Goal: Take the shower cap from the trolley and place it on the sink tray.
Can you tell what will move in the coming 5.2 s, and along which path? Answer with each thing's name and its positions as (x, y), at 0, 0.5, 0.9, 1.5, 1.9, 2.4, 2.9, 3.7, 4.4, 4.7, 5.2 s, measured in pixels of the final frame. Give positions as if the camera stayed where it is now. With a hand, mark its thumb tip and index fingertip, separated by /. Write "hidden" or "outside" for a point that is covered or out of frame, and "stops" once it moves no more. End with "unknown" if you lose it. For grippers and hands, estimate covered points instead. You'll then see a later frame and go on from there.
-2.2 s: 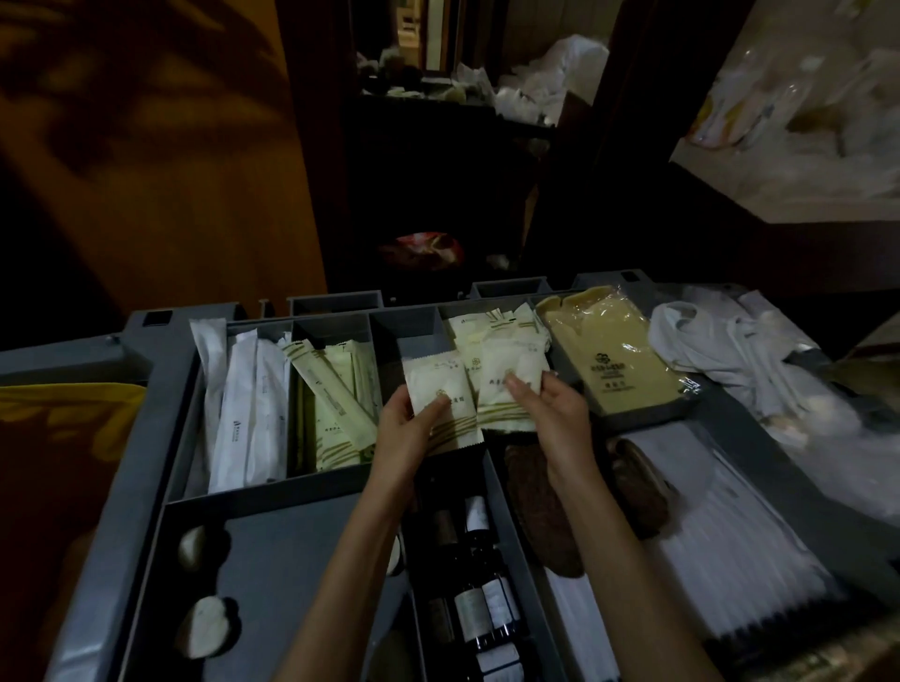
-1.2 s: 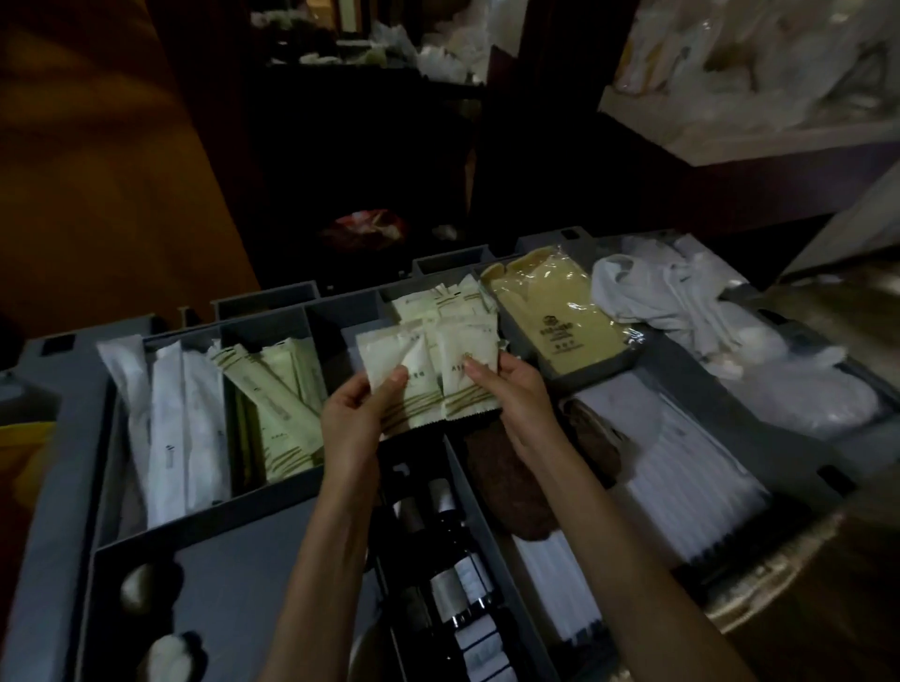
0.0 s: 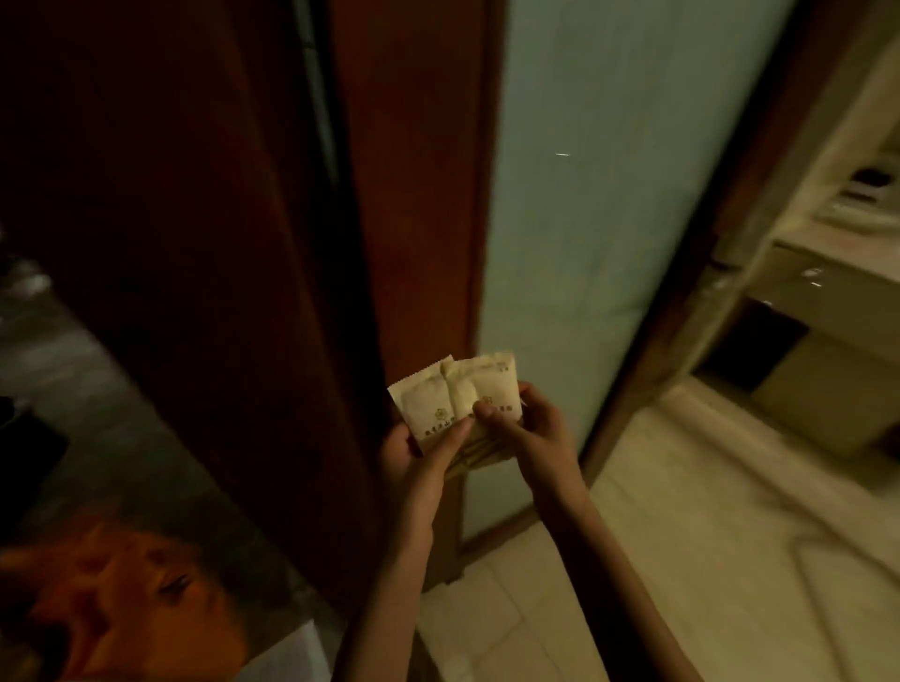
pale green shower cap packet: (430, 412) (690, 393) (748, 314) (809, 321) outside outside (878, 209) (870, 175) (834, 186) stops
pale green shower cap packet: (488, 404) (778, 406) (819, 314) (880, 308) outside outside outside outside (878, 166) (882, 164) (874, 175)
left hand: (469, 422)/(438, 400) (723, 420)/(704, 404) (755, 312)/(754, 321) (815, 317)/(811, 320) outside outside (891, 209)/(884, 208) (887, 179)/(872, 178) (848, 189)/(836, 189) stops
right hand: (478, 406)/(481, 389) (763, 411)/(751, 404) (816, 331)/(807, 330) (868, 333)/(861, 336) outside outside outside outside/(895, 192) (863, 187)/(862, 191) (866, 188)/(868, 186) (862, 198)/(864, 198)

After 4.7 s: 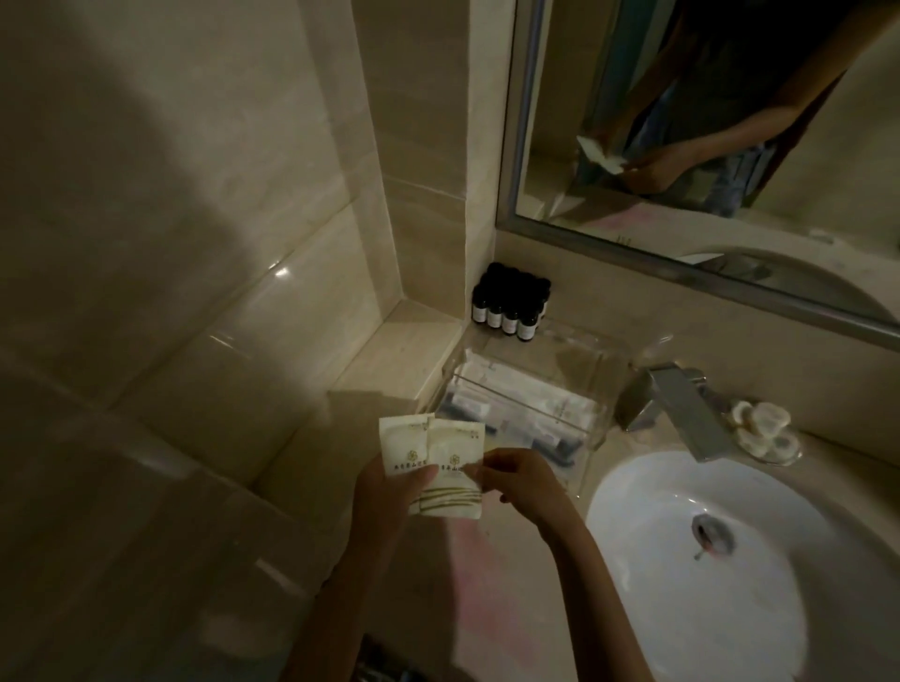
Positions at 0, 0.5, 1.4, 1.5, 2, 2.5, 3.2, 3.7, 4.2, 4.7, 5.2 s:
pale green shower cap packet: (408, 457) (423, 437) (451, 452) (453, 450) (457, 450) (464, 452) (462, 448) (446, 426) (483, 425) (489, 423) (490, 417)
pale green shower cap packet: (454, 467) (471, 449) (455, 406) stops
left hand: (434, 472)/(421, 458) (436, 437)/(433, 435) (457, 457)/(458, 431) (458, 455)/(462, 425) (462, 453)/(469, 420) (464, 452)/(462, 437) (463, 451)/(465, 429) (450, 420)/(448, 417) (469, 437)/(460, 408) (477, 447)/(480, 415) (474, 447)/(483, 417)
right hand: (469, 464)/(468, 475) (485, 449)/(485, 456) (461, 413)/(463, 416) (463, 411)/(464, 417) (472, 397)/(470, 421) (489, 385)/(478, 416) (468, 411)/(472, 423) (487, 412)/(479, 419) (491, 434)/(491, 438) (498, 430)/(500, 434) (502, 418)/(506, 419)

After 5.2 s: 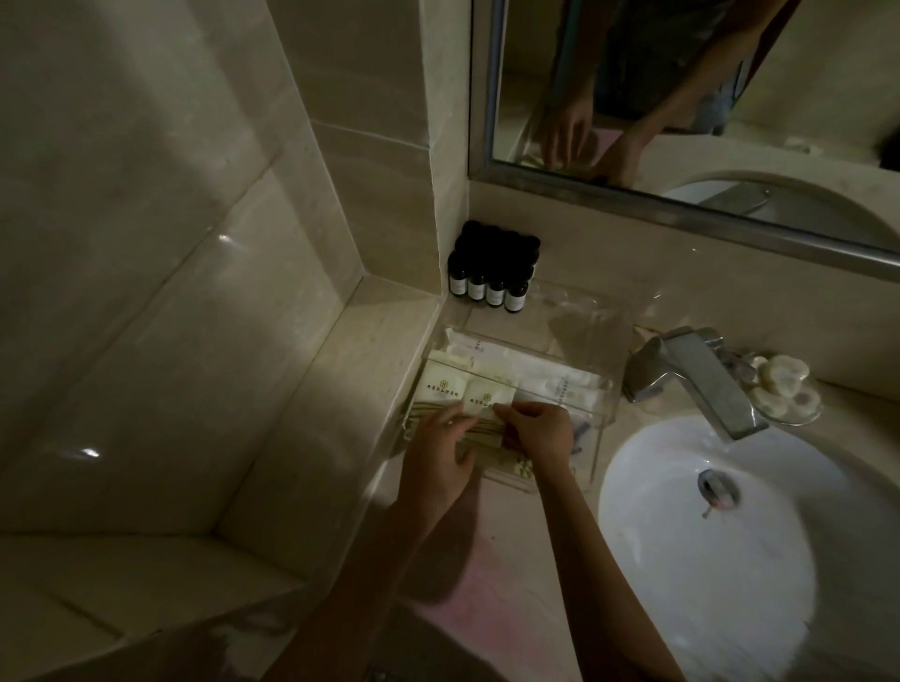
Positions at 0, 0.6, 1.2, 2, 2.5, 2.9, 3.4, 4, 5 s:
left hand: (470, 446)/(475, 409) (466, 441)/(463, 394) (457, 454)/(462, 414) (479, 573)/(480, 555) (452, 605)/(452, 582) (377, 661)/(377, 652) outside unknown
right hand: (497, 406)/(502, 408) (498, 399)/(504, 417) (521, 413)/(524, 420) (556, 552)/(557, 537) (513, 573)/(517, 558) (424, 630)/(427, 610) outside unknown

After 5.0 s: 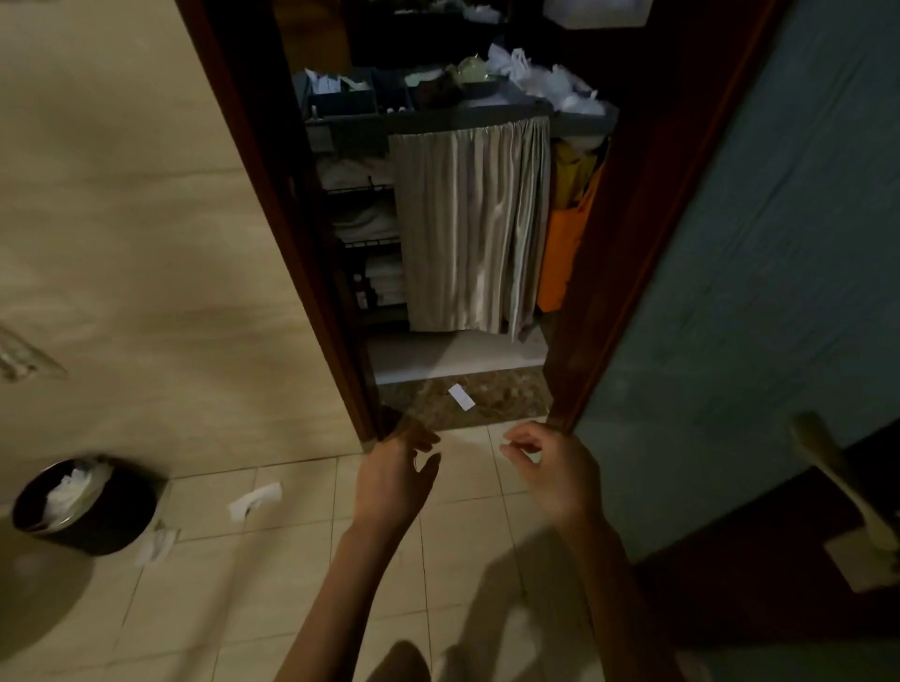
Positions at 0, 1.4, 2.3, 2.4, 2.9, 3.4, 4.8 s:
pale green shower cap packet: hidden hidden (419, 85) (419, 85) (419, 85) (417, 87) (405, 61)
left hand: (437, 452)/(437, 438) (460, 196)/(458, 192) (423, 94)/(423, 90) (418, 89)/(418, 85) (401, 76)/(403, 70) (395, 77)/(395, 73) (408, 71)/(405, 68)
right hand: (503, 444)/(504, 434) (484, 190)/(482, 188) (440, 92)/(438, 89) (435, 85)/(433, 81) (416, 68)/(414, 65) (418, 85)/(429, 82) (409, 70)/(410, 63)

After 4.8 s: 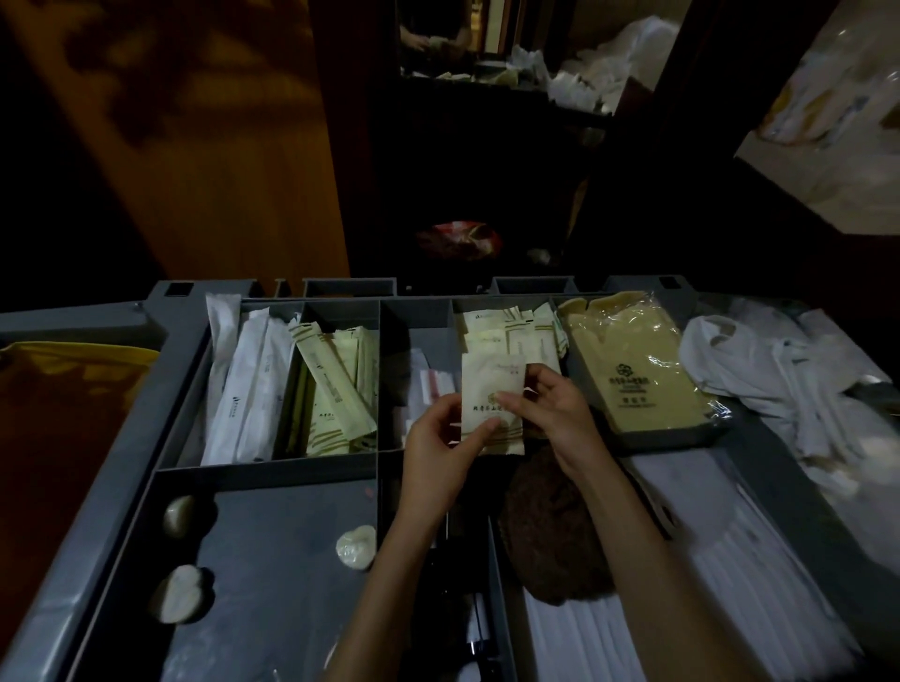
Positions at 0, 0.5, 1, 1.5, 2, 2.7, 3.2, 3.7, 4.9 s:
pale green shower cap packet: (492, 402) (431, 394) (430, 395) (434, 398) (439, 392) outside hidden hidden hidden
pale green shower cap packet: hidden (526, 396) (511, 398) (503, 384) (526, 362) outside hidden hidden hidden
left hand: (496, 420)/(485, 396) (433, 401)/(431, 395) (432, 404)/(430, 392) (431, 402)/(421, 380) (430, 396)/(428, 393) outside unknown
right hand: (496, 399)/(502, 373) (503, 400)/(517, 366) (488, 417)/(509, 376) (498, 386)/(502, 374) (522, 370)/(522, 353) outside unknown

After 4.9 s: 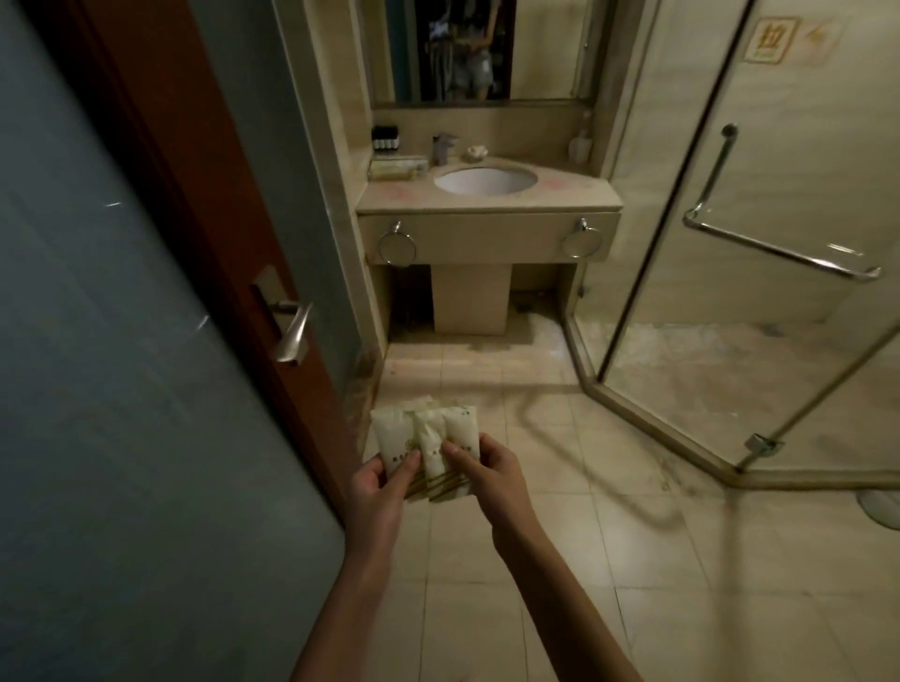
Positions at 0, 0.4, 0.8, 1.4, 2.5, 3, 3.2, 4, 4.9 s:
pale green shower cap packet: (401, 449) (440, 372) (461, 282) (452, 216) (429, 145) (418, 140) (411, 144) (404, 161) (405, 163)
pale green shower cap packet: (450, 451) (477, 379) (489, 288) (478, 222) (444, 153) (431, 143) (424, 149) (417, 165) (415, 168)
left hand: (416, 453)/(418, 447) (452, 378)/(454, 373) (469, 284)/(468, 279) (460, 218)/(459, 216) (433, 145)/(432, 146) (422, 140)/(420, 139) (411, 148)/(406, 143) (405, 168)/(404, 162) (406, 170)/(405, 163)
right hand: (446, 446)/(441, 436) (475, 373)/(471, 369) (485, 284)/(483, 282) (476, 221)/(473, 223) (443, 151)/(440, 155) (430, 142)/(429, 144) (422, 149)/(422, 151) (415, 164)/(418, 166) (415, 170)/(417, 167)

